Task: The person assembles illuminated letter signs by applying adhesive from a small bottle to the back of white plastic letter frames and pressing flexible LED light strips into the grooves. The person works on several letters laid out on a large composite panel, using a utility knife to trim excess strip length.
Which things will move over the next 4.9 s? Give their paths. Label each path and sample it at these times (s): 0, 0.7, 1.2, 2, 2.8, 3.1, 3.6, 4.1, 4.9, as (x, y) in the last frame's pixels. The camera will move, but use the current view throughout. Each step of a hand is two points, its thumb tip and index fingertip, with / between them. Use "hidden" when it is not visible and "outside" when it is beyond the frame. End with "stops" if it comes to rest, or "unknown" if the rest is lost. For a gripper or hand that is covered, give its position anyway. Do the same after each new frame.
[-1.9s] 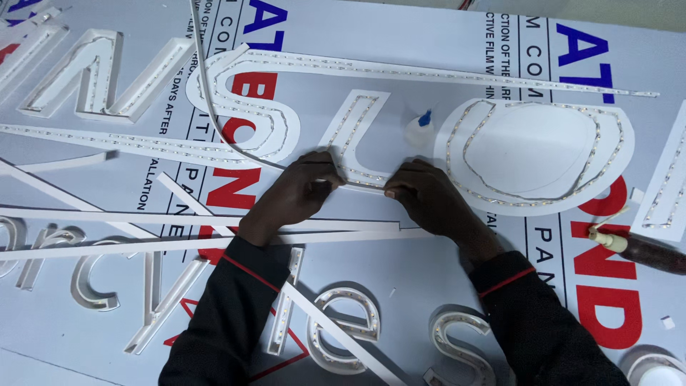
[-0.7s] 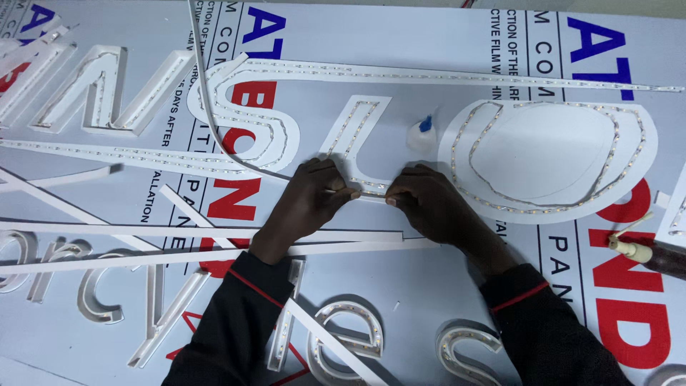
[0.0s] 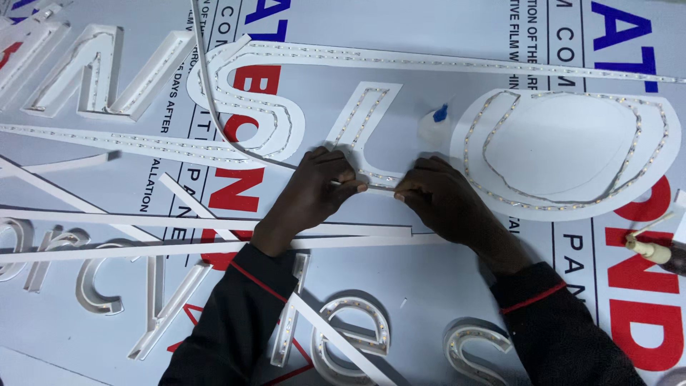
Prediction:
long flexible white plastic strip: (221, 129) (224, 136) (225, 139) (222, 132) (221, 137) (223, 142) (222, 138) (222, 142) (191, 128)
utility knife with brown handle: (662, 254) (662, 254) (662, 254) (662, 254) (662, 254) (662, 254) (662, 254) (662, 254) (537, 224)
left hand: (365, 185)/(351, 190) (348, 186)/(352, 189) (346, 187)/(351, 189) (344, 188)/(356, 192) (343, 189)/(354, 193) (345, 186)/(355, 192) (344, 188)/(354, 193) (345, 192)/(352, 196) (344, 186)/(356, 188)
right hand: (397, 192)/(400, 195) (393, 191)/(391, 189) (394, 192)/(390, 194) (409, 189)/(402, 186) (408, 196)/(383, 194) (405, 196)/(374, 192) (392, 195)/(383, 190) (394, 191)/(383, 177) (537, 228)/(531, 180)

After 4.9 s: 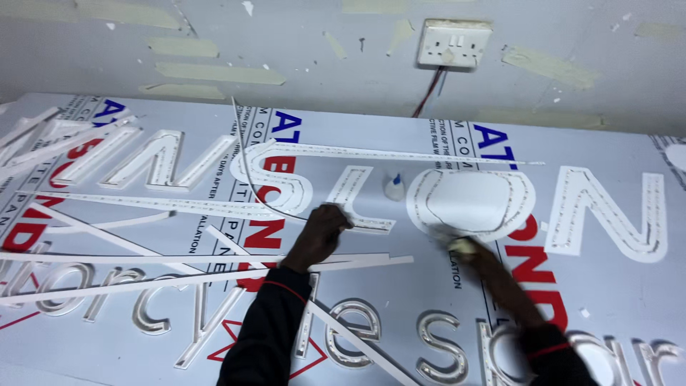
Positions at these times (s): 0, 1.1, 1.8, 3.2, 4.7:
long flexible white plastic strip: (254, 191) (258, 195) (260, 193) (334, 160) (320, 157)
utility knife with brown handle: (465, 248) (451, 235) stops
left hand: (346, 227)/(353, 228) (344, 225)/(349, 228) (260, 196)/(250, 192) (324, 209)/(322, 197) (322, 214)/(322, 213)
right hand: (464, 248)/(459, 223) (356, 226)/(357, 225) (353, 224)/(350, 225) (354, 228)/(348, 226) (355, 226)/(341, 225)

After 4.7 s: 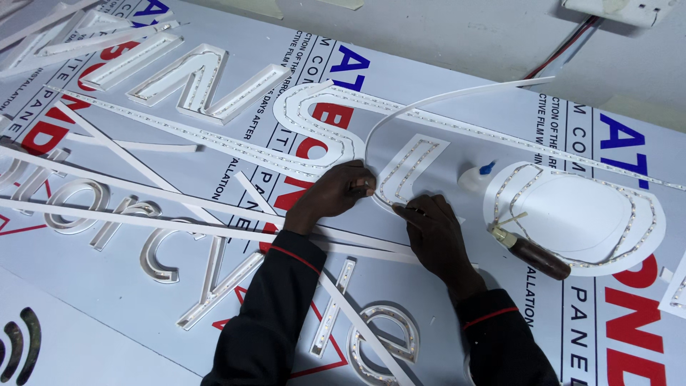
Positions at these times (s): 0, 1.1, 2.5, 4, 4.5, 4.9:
long flexible white plastic strip: (387, 118) (400, 114) (415, 117) (414, 114) (398, 116) (392, 110)
small glue bottle with blue nozzle: (475, 178) (481, 182) (420, 174) (476, 153) (485, 166) (475, 165)
right hand: (411, 216)/(394, 211) (466, 192)/(505, 164) (414, 171)/(416, 169) (466, 155)/(490, 147) (467, 168)/(501, 158) (409, 204)/(404, 200)

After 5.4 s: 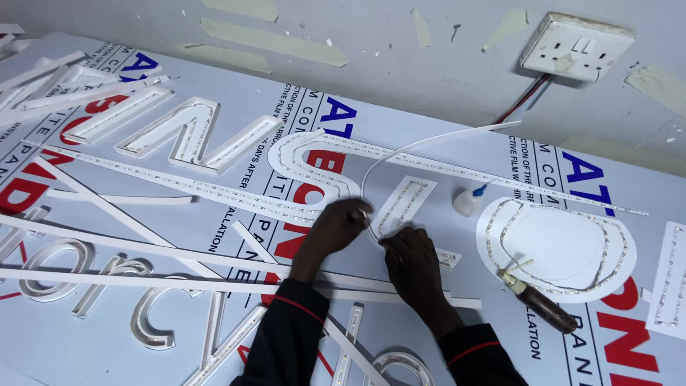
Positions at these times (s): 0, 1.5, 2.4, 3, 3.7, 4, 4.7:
long flexible white plastic strip: (390, 155) (398, 169) (403, 179) (402, 179) (403, 179) (416, 173) (425, 171)
small glue bottle with blue nozzle: (467, 202) (467, 202) (467, 202) (467, 202) (467, 202) (474, 202) (427, 209)
right hand: (386, 244)/(381, 243) (385, 248)/(377, 239) (384, 249)/(372, 239) (382, 248)/(374, 240) (380, 248)/(376, 238) (460, 209)/(499, 198) (415, 207)/(428, 193)

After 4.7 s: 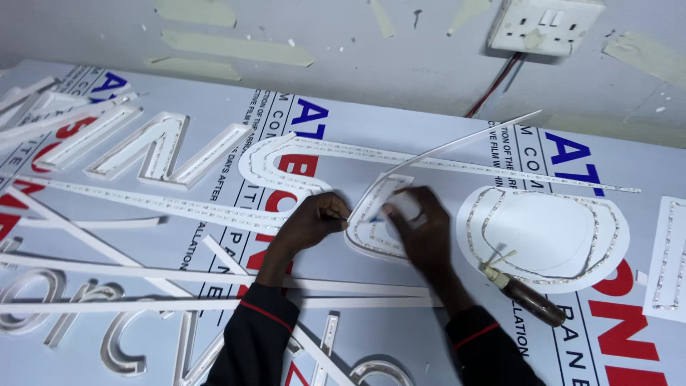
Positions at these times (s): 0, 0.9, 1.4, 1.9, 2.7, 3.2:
long flexible white plastic strip: (396, 168) (400, 167) (400, 167) (399, 168) (412, 161) (413, 162)
small glue bottle with blue nozzle: (399, 208) (385, 216) (389, 215) (388, 217) (348, 179) (351, 179)
utility knife with brown handle: (527, 298) (527, 298) (527, 298) (527, 298) (527, 298) (514, 280)
right hand: (383, 208)/(396, 191) (372, 218)/(380, 204) (374, 216)/(384, 202) (373, 218)/(379, 203) (338, 185)/(341, 165) (523, 286)/(533, 262)

